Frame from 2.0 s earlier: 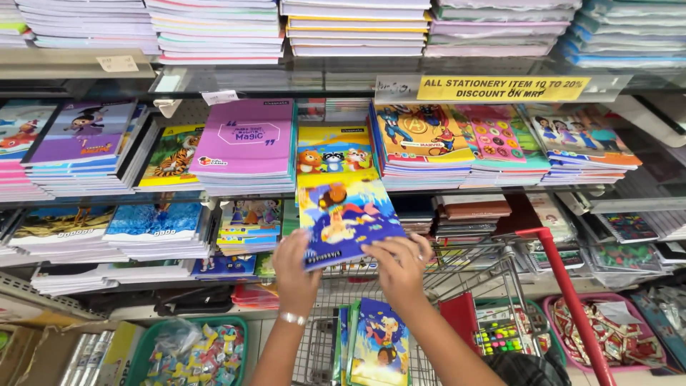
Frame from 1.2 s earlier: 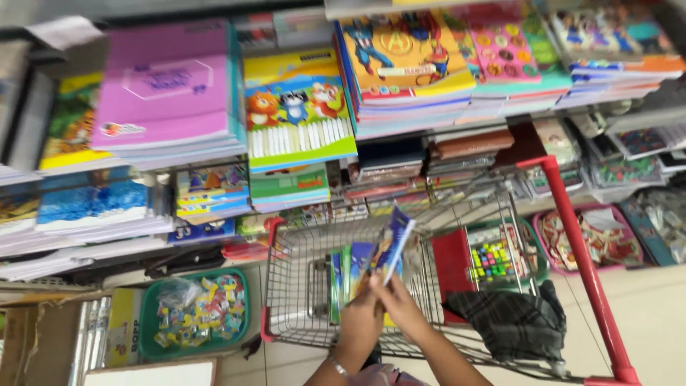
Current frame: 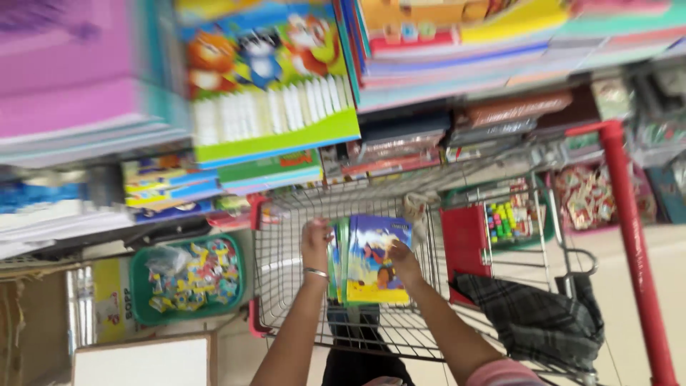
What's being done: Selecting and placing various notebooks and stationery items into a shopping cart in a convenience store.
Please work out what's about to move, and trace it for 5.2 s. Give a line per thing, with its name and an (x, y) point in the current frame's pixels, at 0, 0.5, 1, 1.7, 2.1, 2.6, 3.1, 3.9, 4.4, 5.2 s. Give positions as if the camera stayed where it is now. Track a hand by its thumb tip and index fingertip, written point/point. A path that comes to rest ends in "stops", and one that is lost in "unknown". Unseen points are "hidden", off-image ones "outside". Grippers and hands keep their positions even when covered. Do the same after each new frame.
blue and yellow mermaid notebook: (378, 258) (363, 335) stops
yellow and green cartoon animal notebook: (265, 70) (265, 70) (277, 72) (291, 114) (309, 170) (375, 251) (380, 252) (405, 252) stops
pink and blue unicorn notebook: hidden hidden hidden (238, 38) (238, 38) (238, 38) (238, 38) (276, 99) (303, 173) (373, 261)
left hand: (314, 224)/(321, 219) (269, 134)/(278, 139) (271, 123)/(290, 135) (281, 165)/(285, 154) (285, 228)/(280, 191) (351, 273)/(347, 261) (355, 274)/(353, 264) (266, 152)/(273, 150) (295, 211)/(301, 204) (359, 276)/(352, 265)
right hand: (389, 252)/(390, 242) (333, 126)/(325, 136) (327, 115)/(325, 121) (346, 159)/(342, 153) (365, 215)/(362, 203) (396, 280)/(400, 270) (411, 278)/(405, 269) (346, 137)/(338, 143) (359, 202)/(357, 187) (398, 290)/(401, 279)

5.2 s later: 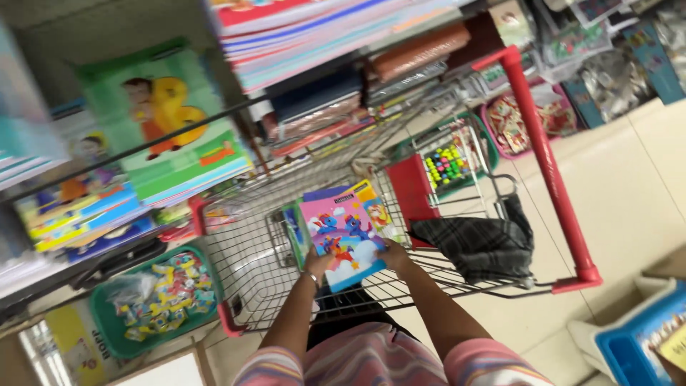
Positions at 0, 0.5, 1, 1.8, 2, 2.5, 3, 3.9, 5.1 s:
pink and blue unicorn notebook: (343, 236) (342, 228) (333, 215) stops
dark gray plaid cloth: (482, 247) (482, 247) (485, 240) (326, 220) (256, 141) (230, 81) (229, 70) (221, 104) (215, 85)
left hand: (335, 252)/(327, 242) (330, 245)/(312, 239) (465, 249)/(461, 237) (233, 97)/(211, 76) (185, 111)/(166, 79) (194, 133)/(176, 97) (185, 129)/(180, 118) (165, 37)/(122, 11) (186, 101)/(180, 77)
right hand: (374, 255)/(375, 244) (378, 256)/(377, 253) (423, 289)/(413, 281) (316, 117)/(306, 124) (185, 72)/(212, 74) outside (141, 70)/(154, 63) (134, 38)/(137, 22) (188, 42)/(207, 28)

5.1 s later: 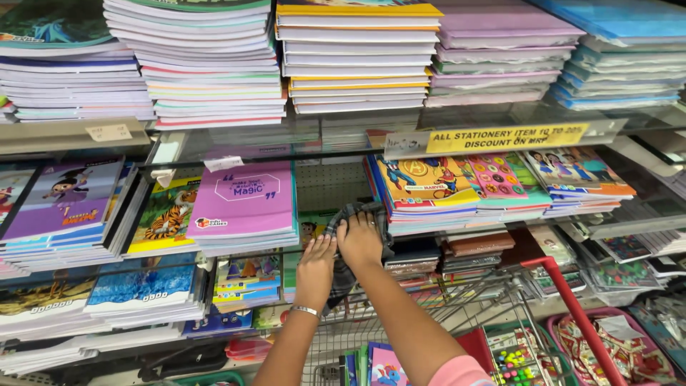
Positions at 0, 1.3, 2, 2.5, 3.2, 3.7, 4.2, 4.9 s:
pink and blue unicorn notebook: (388, 370) outside outside outside outside (351, 371) (379, 353) (357, 359)
dark gray plaid cloth: (356, 247) outside outside outside (422, 379) (408, 351) outside outside
left hand: (331, 253)/(333, 239) outside outside outside (351, 359)/(368, 348) (361, 347)/(376, 330) (330, 347)/(355, 355) (343, 346)/(368, 333)
right hand: (344, 223)/(354, 218) outside outside outside (367, 349)/(371, 332) (362, 341)/(371, 326) (441, 355)/(439, 348) outside

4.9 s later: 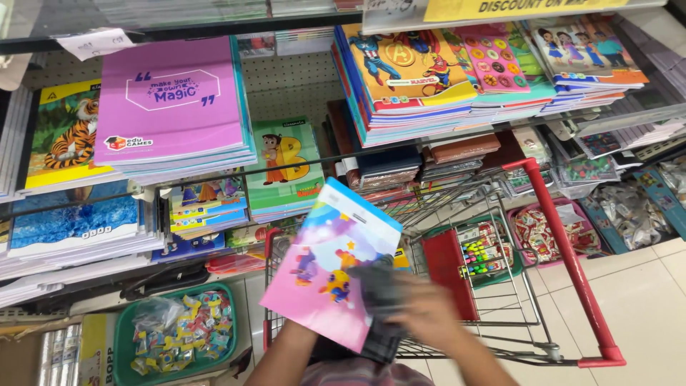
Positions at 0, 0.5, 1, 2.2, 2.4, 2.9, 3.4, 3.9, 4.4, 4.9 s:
pink and blue unicorn notebook: (331, 265) (327, 263) (341, 300) (378, 280) (376, 284) (377, 296) (351, 285) (363, 249) (312, 212) (296, 118)
dark gray plaid cloth: (381, 306) (379, 284) (370, 291) (442, 273) (420, 289) (468, 257) (380, 285) (348, 337) stops
left hand: (317, 254)/(342, 240) (298, 249)/(336, 236) (322, 277)/(342, 264) (373, 288)/(371, 283) (373, 286)/(370, 273) (366, 306)/(367, 294) (340, 291)/(341, 272) (307, 263)/(315, 244) (281, 242)/(277, 220) (283, 176)/(291, 182)
right hand: (390, 317)/(387, 304) (343, 284)/(353, 253) (342, 228)/(344, 206) (391, 235)/(392, 247) (392, 241)/(390, 251) (372, 253)/(378, 260) (376, 257)/(377, 252) (366, 305)/(360, 281) (363, 235)/(357, 209) (347, 164)/(338, 169)

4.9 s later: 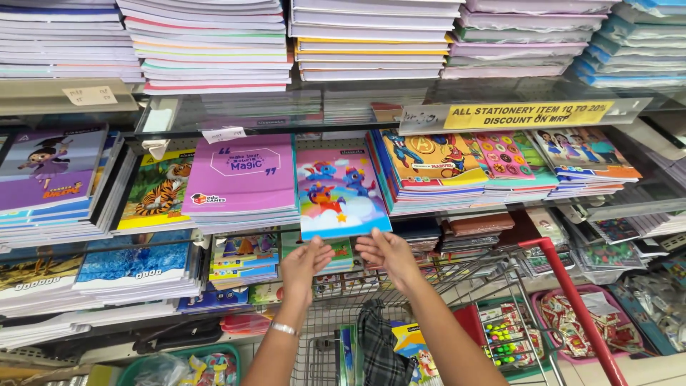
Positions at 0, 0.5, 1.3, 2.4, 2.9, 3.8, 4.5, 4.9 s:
yellow and green cartoon animal notebook: (418, 356) (418, 356) (418, 356) (438, 311) (408, 311) (405, 280) (402, 296) (402, 269)
pink and blue unicorn notebook: (340, 192) (338, 182) (348, 170) stops
dark gray plaid cloth: (381, 345) (381, 345) (371, 353) (419, 326) (423, 331) (423, 319) (450, 295) (402, 305)
left hand: (317, 240)/(323, 245) (318, 230)/(327, 249) outside (381, 370)/(389, 361) (352, 353)/(355, 339) (332, 304)/(362, 294) (423, 317)/(435, 291) (420, 336)/(435, 318)
right hand: (375, 231)/(366, 236) (375, 221)/(357, 247) outside (406, 379)/(408, 372) (419, 316)/(429, 301) (367, 369)/(354, 336) (374, 281)/(370, 254) (352, 333)/(343, 307)

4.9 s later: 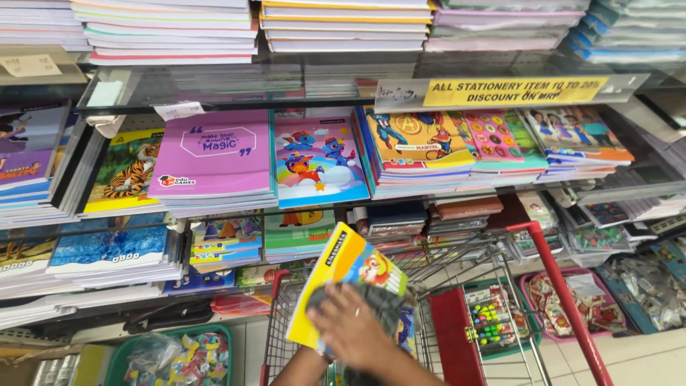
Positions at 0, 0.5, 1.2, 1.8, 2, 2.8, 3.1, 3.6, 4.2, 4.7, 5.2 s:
yellow and green cartoon animal notebook: (352, 292) (348, 296) (332, 307) (338, 306) (331, 301) (342, 327) (358, 335) (380, 332) (365, 327) stops
dark gray plaid cloth: (370, 313) (384, 350) (402, 331) (369, 322) (375, 320) (387, 310) (400, 290) (406, 326) (383, 298) (412, 292) (419, 286)
left hand: (400, 329)/(416, 310) (315, 285)/(335, 283) (319, 305)/(341, 297) (294, 297)/(297, 270) (301, 314)/(302, 290) (337, 303)/(357, 291) (370, 320)/(374, 305) (381, 352)/(389, 317) (373, 325)/(372, 327) (359, 320)/(360, 310) (356, 333)/(356, 321)
right hand: (329, 328)/(321, 301) (404, 280)/(407, 276) (410, 279)/(411, 264) (333, 299)/(328, 269) (344, 292)/(353, 262) (348, 280)/(344, 248) (372, 272)/(376, 282) (406, 271)/(410, 281) (381, 289)/(375, 278) (396, 291)/(394, 283) (414, 278)/(409, 281)

